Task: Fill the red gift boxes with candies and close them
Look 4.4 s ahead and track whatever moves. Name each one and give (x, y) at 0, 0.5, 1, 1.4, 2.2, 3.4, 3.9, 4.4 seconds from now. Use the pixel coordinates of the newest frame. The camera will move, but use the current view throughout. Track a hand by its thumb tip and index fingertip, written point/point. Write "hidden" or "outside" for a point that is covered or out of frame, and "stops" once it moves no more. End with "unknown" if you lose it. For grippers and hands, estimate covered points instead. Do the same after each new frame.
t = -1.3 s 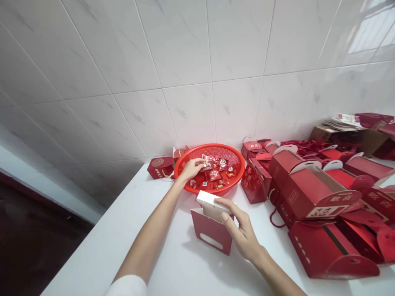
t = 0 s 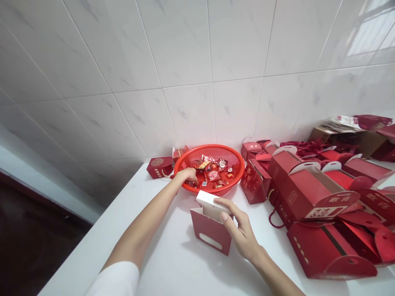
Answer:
small red gift box with white flap: (211, 224) (212, 224) (212, 224) (212, 223) (212, 224) (226, 215) stops
handful of wrapped candies: hidden hidden hidden hidden hidden (215, 176) (222, 180) (224, 181)
left hand: (201, 179)/(199, 179) (211, 168)/(206, 172) (229, 176)/(226, 177) (227, 177)/(217, 171) (231, 176)/(229, 172) (228, 178)/(227, 184) (237, 181)/(237, 186) (242, 181)/(236, 189)
right hand: (222, 213)/(213, 203) (222, 212)/(213, 202) (223, 212)/(214, 201) (222, 212)/(213, 202) (222, 212)/(213, 202) (230, 204)/(230, 187) stops

